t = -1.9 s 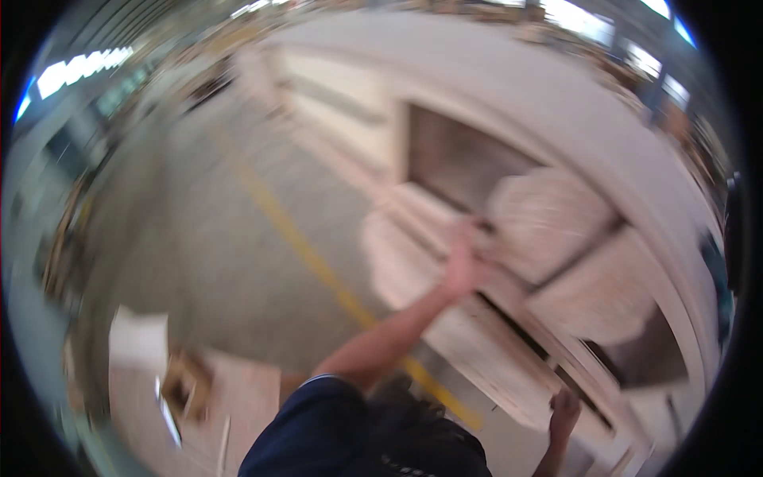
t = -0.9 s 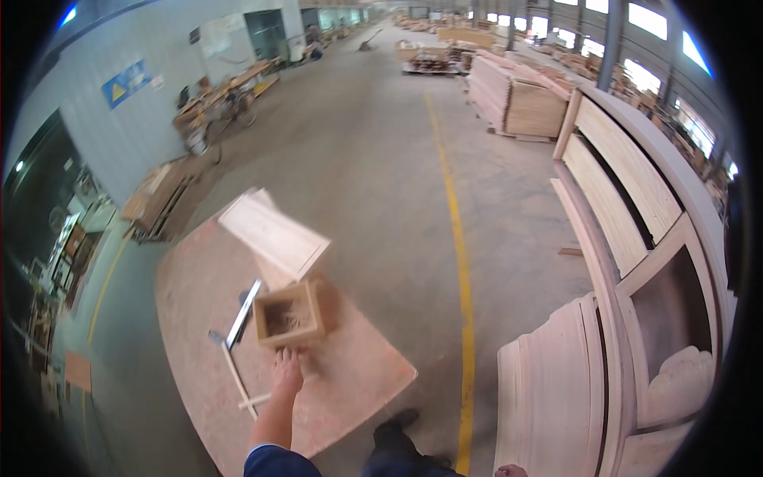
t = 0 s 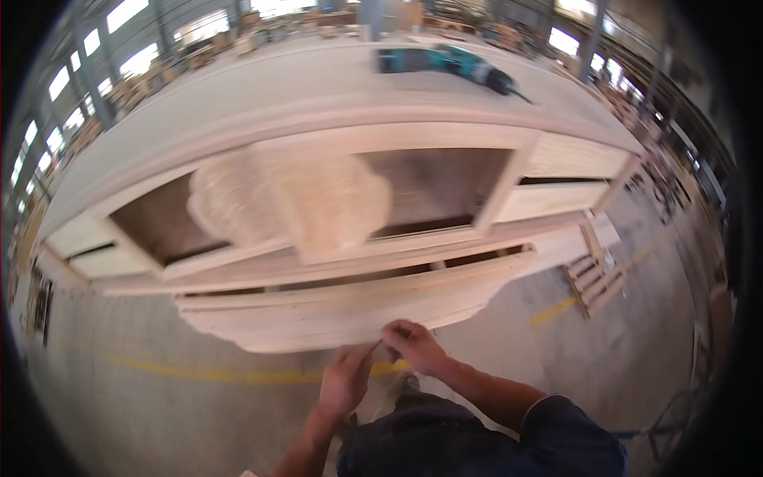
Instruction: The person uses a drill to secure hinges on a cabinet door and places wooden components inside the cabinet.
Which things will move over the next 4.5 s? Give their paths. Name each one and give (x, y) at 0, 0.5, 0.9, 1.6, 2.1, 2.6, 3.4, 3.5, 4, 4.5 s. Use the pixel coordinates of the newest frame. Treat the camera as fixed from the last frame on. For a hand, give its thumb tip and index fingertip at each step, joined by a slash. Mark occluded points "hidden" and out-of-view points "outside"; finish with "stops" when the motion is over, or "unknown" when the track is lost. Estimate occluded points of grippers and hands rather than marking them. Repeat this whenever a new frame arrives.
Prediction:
left hand: (369, 360)/(370, 348) (449, 246)/(450, 237) (465, 225)/(466, 220) (464, 224)/(466, 220) (463, 225)/(465, 219) (465, 227)/(464, 224) (462, 220)/(463, 233) (464, 223)/(460, 234) (466, 220)/(461, 216) (467, 231)/(465, 227)
right hand: (386, 332)/(383, 339) (484, 267)/(479, 270) (486, 291)/(482, 292) (493, 295)/(489, 296) (492, 299)/(489, 300) stops

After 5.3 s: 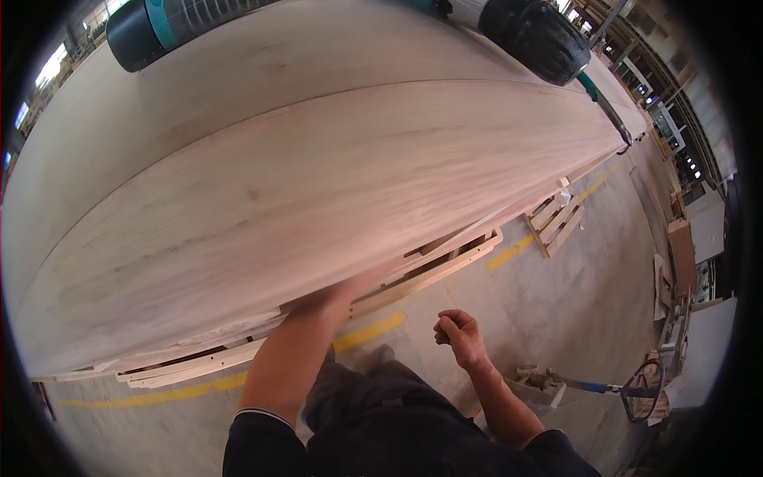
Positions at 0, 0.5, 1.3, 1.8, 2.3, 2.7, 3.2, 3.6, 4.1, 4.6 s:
cabinet door with carved panel: (85, 363) (85, 363) (85, 363) (85, 363) (78, 359) (85, 379) (83, 383) stops
cabinet door with carved panel: (292, 310) (327, 276) (303, 266) (303, 266) (269, 243) (276, 251) (287, 242) stops
small thin metal bit: hidden hidden hidden (369, 275) (90, 353) (100, 372) (96, 362) stops
left hand: (404, 229)/(390, 218) (400, 227)/(391, 219) (409, 213)/(393, 214) (383, 292)/(359, 290) (92, 332)/(103, 338) (102, 354)/(113, 363) (99, 346)/(115, 353) (99, 345)/(120, 361) stops
right hand: (442, 319)/(437, 316) (440, 325)/(435, 321) (433, 326)/(430, 320) (402, 311)/(398, 305) (263, 283)/(260, 237) (277, 294)/(271, 262) (279, 285)/(273, 252) stops

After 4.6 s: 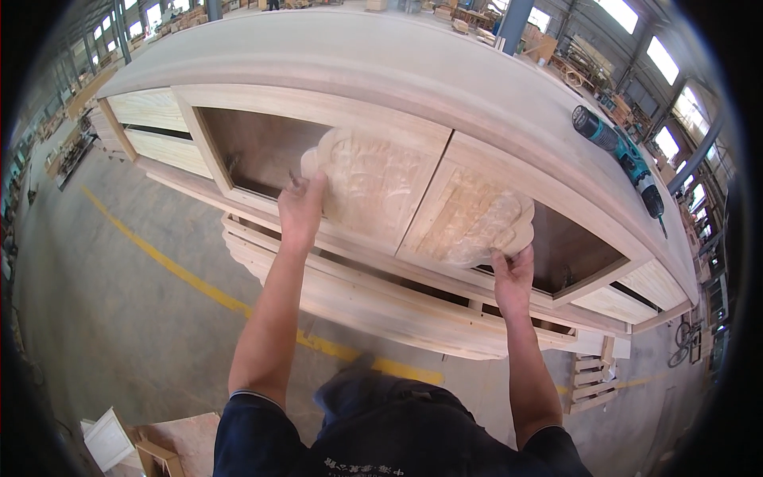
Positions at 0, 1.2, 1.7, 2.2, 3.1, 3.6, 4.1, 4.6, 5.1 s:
cabinet door with carved panel: (528, 230) (509, 225) (509, 225) (509, 225) hidden hidden hidden hidden hidden
small thin metal bit: (293, 178) (445, 60) hidden hidden (650, 218) hidden hidden hidden hidden
left hand: (320, 174)/(315, 199) (452, 69)/(436, 51) unknown
right hand: (495, 251)/(508, 232) (475, 366)/(475, 359) (497, 414)/(496, 408) (510, 434)/(507, 430) (567, 413)/(562, 411) (575, 413)/(571, 409) (598, 422)/(594, 420) (597, 455)/(592, 456) (573, 474)/(570, 474)

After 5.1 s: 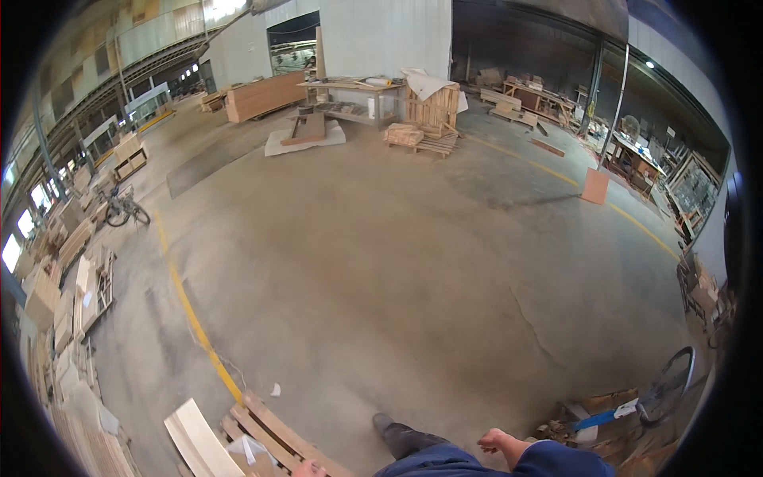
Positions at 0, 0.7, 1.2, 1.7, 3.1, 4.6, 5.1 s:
long light brown plank: hidden hidden hidden hidden (91, 253) (104, 263) (106, 269)
left hand: (330, 471)/(319, 464) (210, 316)/(210, 321) (175, 268)/(176, 273) (152, 270)/(153, 275) (104, 277)/(106, 278) stops
right hand: (478, 442)/(480, 446) (307, 313)/(312, 317) (258, 269)/(263, 273) (197, 244)/(200, 247) (120, 235)/(123, 238) (100, 265)/(106, 268) (109, 267)/(113, 268)

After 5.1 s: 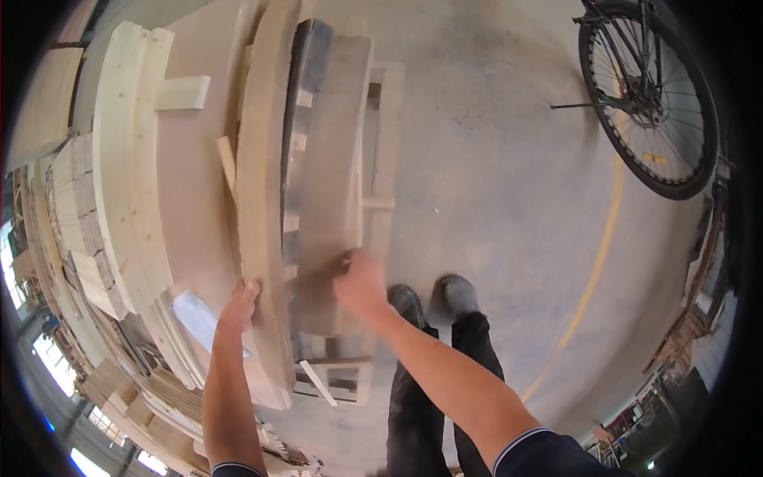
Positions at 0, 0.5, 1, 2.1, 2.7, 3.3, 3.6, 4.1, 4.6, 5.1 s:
long light brown plank: (262, 185) (262, 194) (268, 183) (313, 186) (314, 229) stops
brown wooden plank: (328, 185) (335, 184) (343, 161) (356, 167) (325, 222) (338, 220) stops
pale wide wooden plank: hidden (347, 242) (379, 183) (388, 160) (344, 222) (355, 221) stops
dark wooden plank: (298, 149) (298, 149) (298, 149) (287, 188) (295, 219) (295, 219) (295, 219) (295, 219) (295, 219) hidden
thick notched wooden block: (246, 137) (246, 137) (246, 137) (246, 137) (246, 137) (246, 137) (246, 137) (246, 137) (262, 131) (273, 151)
thin wooden stick: (227, 165) (227, 165) (227, 165) (227, 165) (227, 165) (227, 165) (227, 165) (227, 165) (227, 165) (207, 185)
left hand: (252, 281)/(259, 273) (258, 283)/(268, 282) (292, 274)/(291, 269) (347, 303)/(313, 281) (365, 361)/(327, 351) (437, 421)/(428, 414) (422, 432)/(411, 425) (455, 416)/(446, 413) (451, 415)/(448, 409) (418, 417)/(410, 409)
right hand: (329, 278)/(343, 255) (336, 252)/(348, 237) (380, 251)/(400, 239) (367, 271)/(390, 255) (398, 262)/(408, 249) (472, 322)/(478, 312) (418, 264)/(422, 245) (278, 138)/(303, 125) (299, 130)/(306, 127) (329, 133)/(326, 143)

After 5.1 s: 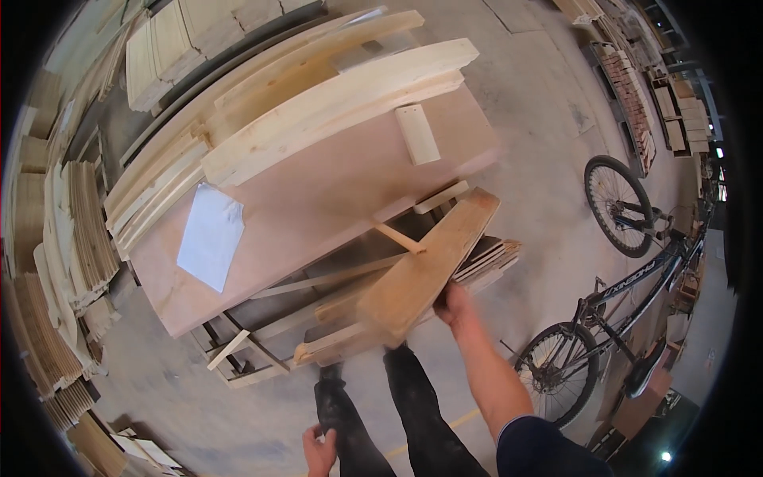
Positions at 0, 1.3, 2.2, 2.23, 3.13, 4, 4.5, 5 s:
thick notched wooden block: (432, 265) hidden outside outside outside outside outside outside

